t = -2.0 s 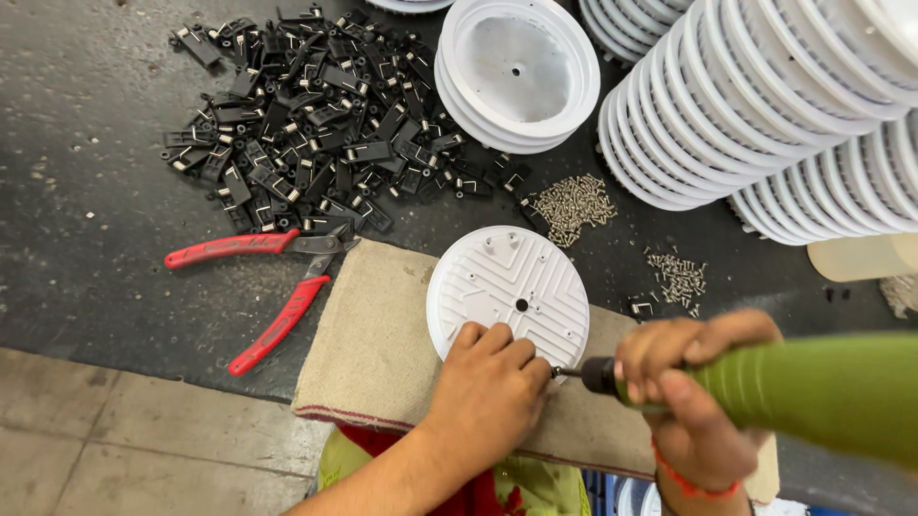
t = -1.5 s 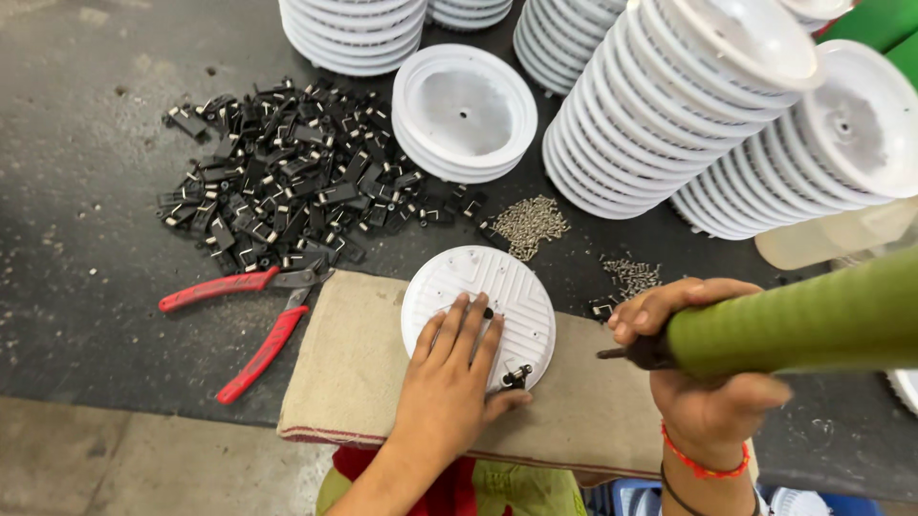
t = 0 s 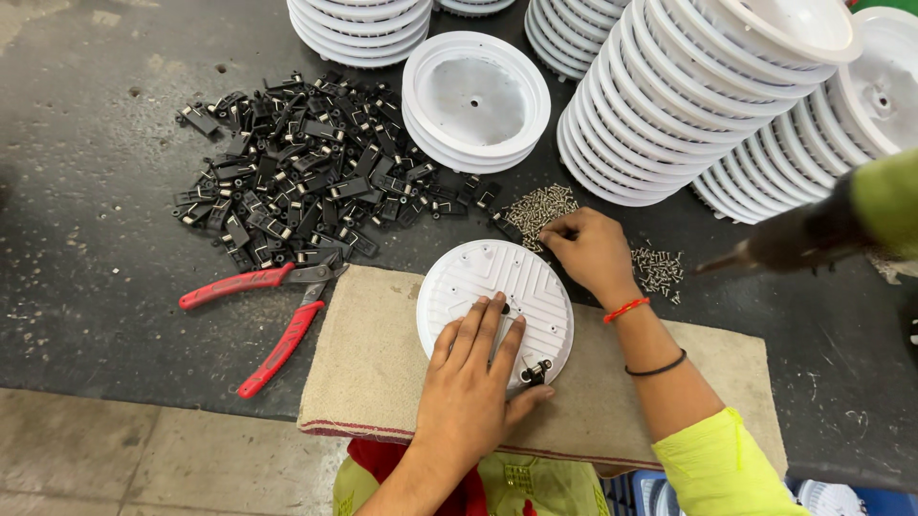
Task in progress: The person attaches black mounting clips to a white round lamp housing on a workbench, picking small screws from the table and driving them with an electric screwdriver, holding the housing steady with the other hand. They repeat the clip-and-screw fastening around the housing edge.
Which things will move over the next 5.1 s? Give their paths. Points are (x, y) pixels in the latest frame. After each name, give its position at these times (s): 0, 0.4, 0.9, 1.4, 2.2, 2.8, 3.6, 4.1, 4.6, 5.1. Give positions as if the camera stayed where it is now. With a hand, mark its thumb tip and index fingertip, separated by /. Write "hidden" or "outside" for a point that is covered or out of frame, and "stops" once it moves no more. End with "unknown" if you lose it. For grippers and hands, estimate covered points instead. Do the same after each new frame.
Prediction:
green electric screwdriver: (853, 218) (853, 218) (853, 218) (853, 218) (853, 218) (853, 218) (853, 218) (748, 374) (735, 376) (723, 384)
white round lamp housing: (495, 312) (495, 320) (494, 324) (495, 322) (489, 319) (496, 322) (494, 332) (486, 316) (479, 318) (465, 309)
right hand: (545, 235)/(549, 231) (543, 239)/(545, 234) (540, 233)/(543, 228) (540, 236)/(543, 229) (540, 392)/(529, 372) (907, 426)/outside (915, 233)/outside (699, 383)/(718, 342) (661, 384)/(683, 352) (595, 383)/(628, 347)

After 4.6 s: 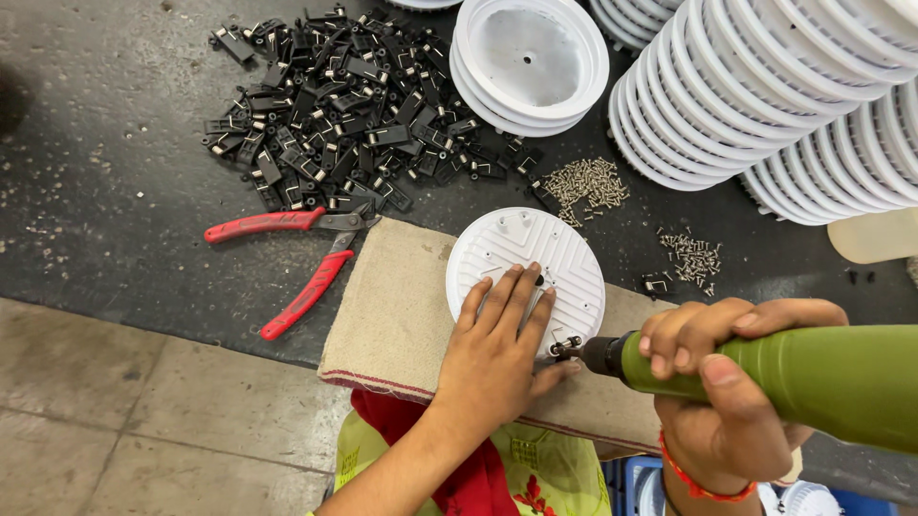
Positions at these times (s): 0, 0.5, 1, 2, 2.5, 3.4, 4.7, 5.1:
green electric screwdriver: (775, 373) (746, 370) (849, 370) outside (842, 356) outside outside outside
white round lamp housing: (525, 282) (509, 272) (517, 307) (559, 339) (558, 319) (573, 308) stops
black mounting clip: (564, 348) (564, 348) hidden hidden (509, 247) (526, 218) stops
left hand: (574, 369)/(546, 291) (560, 365)/(541, 288) (576, 407)/(563, 335) (527, 256)/(533, 243) (502, 261)/(508, 233) (459, 181)/(471, 155) (553, 381)/(563, 345) (546, 379)/(544, 366)
right hand: (721, 368)/(749, 338) (650, 360)/(693, 326) (772, 382)/(780, 333) (784, 397)/(797, 367) (720, 345)/(752, 331) (772, 390)/(775, 343) (581, 374)/(569, 356) (578, 390)/(577, 370)

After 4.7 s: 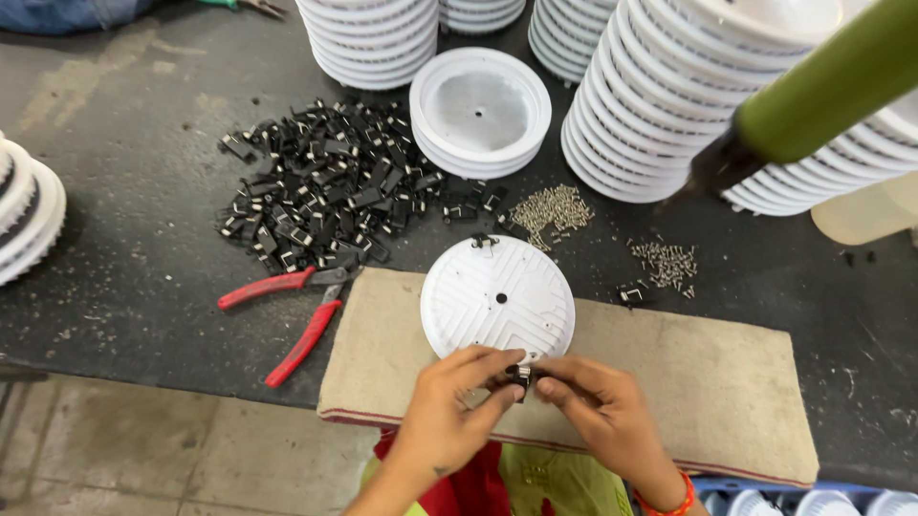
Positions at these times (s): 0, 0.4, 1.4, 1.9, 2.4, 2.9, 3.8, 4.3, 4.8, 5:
white round lamp housing: (498, 304) (498, 304) (498, 304) (498, 304) (498, 304) (488, 321) (466, 300) (462, 290) (455, 293) (450, 296)
black mounting clip: (518, 378) (526, 391) (541, 404) (548, 425) (527, 382) (526, 372) (525, 354) stops
left hand: (511, 390)/(517, 355) (513, 390)/(510, 378) (505, 395)/(519, 411) (534, 426)/(522, 435) (517, 354)/(520, 336) (539, 351)/(539, 344) (520, 362)/(506, 363) stops
right hand: (547, 383)/(537, 368) (550, 400)/(545, 379) (559, 415)/(542, 416) (553, 424)/(547, 427) (517, 395)/(540, 392) (560, 361)/(545, 347) (562, 237)/(565, 234) (551, 236)/(557, 228) (545, 358)/(540, 342) (549, 365)/(536, 347)

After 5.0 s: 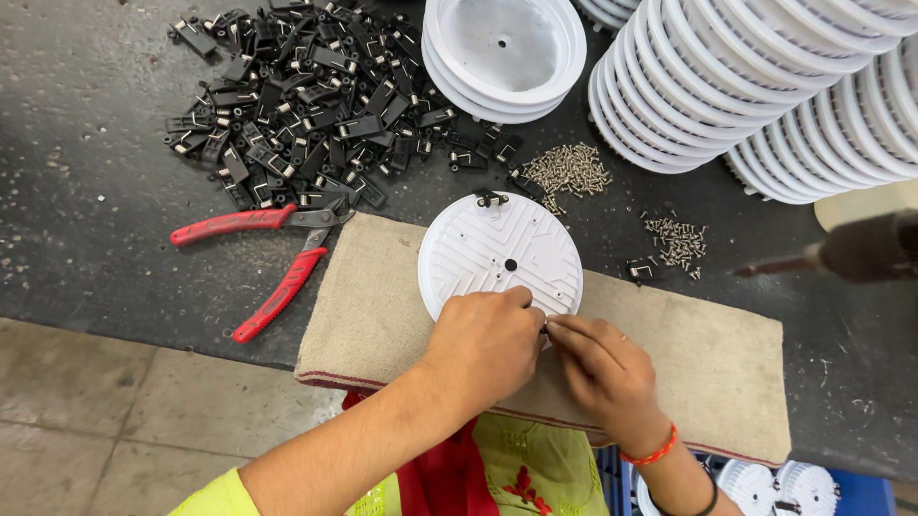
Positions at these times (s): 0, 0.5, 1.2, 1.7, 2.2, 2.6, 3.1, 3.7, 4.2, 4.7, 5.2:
green electric screwdriver: (868, 249) (868, 249) (760, 348) (735, 337) (715, 265) (841, 284) outside outside outside outside (826, 339)
white round lamp housing: (501, 269) (500, 273) (501, 266) (497, 254) (489, 253) (495, 278) (500, 288) stops
black mounting clip: (545, 330) (545, 330) (549, 325) (546, 335) (542, 345) (539, 353) stops
left hand: (536, 338)/(524, 335) (534, 338)/(523, 339) (534, 336)/(527, 334) (532, 328)/(527, 331) (529, 333)/(522, 325) (529, 369)/(515, 274) (531, 378)/(517, 288) stops
right hand: (565, 345)/(556, 326) (819, 373)/(884, 330) (760, 353)/(785, 312) (706, 333)/(743, 301) (710, 290)/(728, 258) (852, 336)/(781, 259) (599, 216)/(586, 199) (569, 227)/(566, 218) (545, 357)/(540, 347) (840, 323)/(909, 282) (726, 317)/(771, 287)

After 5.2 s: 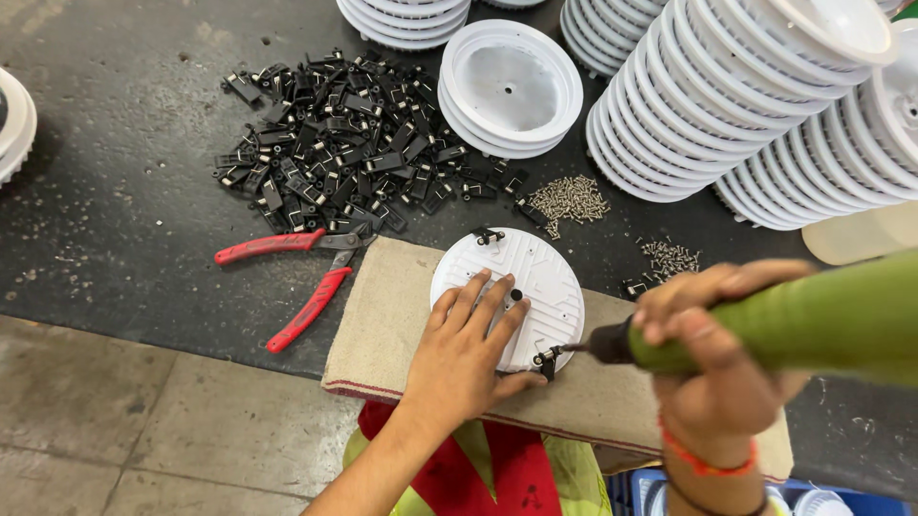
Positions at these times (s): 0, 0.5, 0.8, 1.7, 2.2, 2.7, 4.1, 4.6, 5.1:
green electric screwdriver: (782, 327) (742, 356) (721, 377) outside outside outside stops
white round lamp housing: (508, 300) (499, 298) (490, 298) (516, 353) (555, 409) (589, 421) outside outside outside
left hand: (538, 383)/(522, 302) (538, 381)/(521, 301) (535, 382)/(521, 300) (533, 445)/(550, 394) (526, 463)/(549, 448) (456, 399)/(463, 352) (479, 335)/(515, 341) (530, 189)/(523, 164) (528, 130)/(547, 107)
right hand: (704, 314)/(740, 289) (648, 345)/(677, 325) (608, 353)/(648, 334) (771, 320)/(785, 290) (816, 318)/(840, 272) (687, 384)/(621, 348) outside unknown

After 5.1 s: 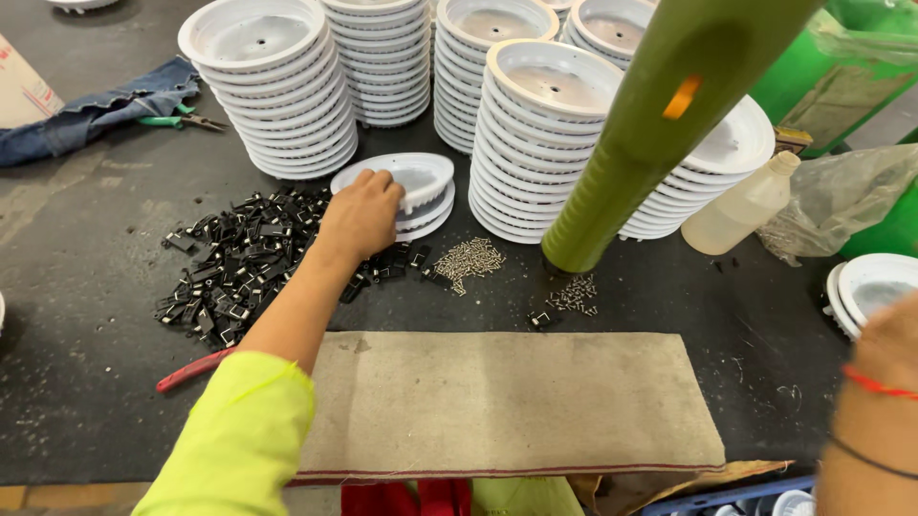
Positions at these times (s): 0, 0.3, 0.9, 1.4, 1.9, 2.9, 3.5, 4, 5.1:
green electric screwdriver: (667, 115) (667, 115) (667, 115) (570, 318) (555, 328) (578, 306) (647, 260) stops
white round lamp housing: (396, 179) (394, 289) (401, 382) (398, 339) (390, 335) (398, 349) (419, 352) (409, 345) (409, 345)
black mounting clip: hidden hidden hidden hidden hidden hidden hidden (467, 399) (480, 431)
left hand: (394, 210)/(403, 190) (340, 299)/(353, 290) (439, 395)/(411, 341) (451, 401)/(419, 336) (450, 395)/(415, 333) (378, 342)/(373, 322) (317, 310)/(304, 294) (453, 418)/(447, 386) (454, 443)/(458, 433)
right hand: outside (700, 194)/(672, 104) (548, 195)/(555, 136) (527, 322)/(539, 294) (479, 333)/(495, 294) (487, 324)/(499, 295) (459, 404)/(464, 367) (491, 409)/(481, 397) (502, 434)/(495, 422)

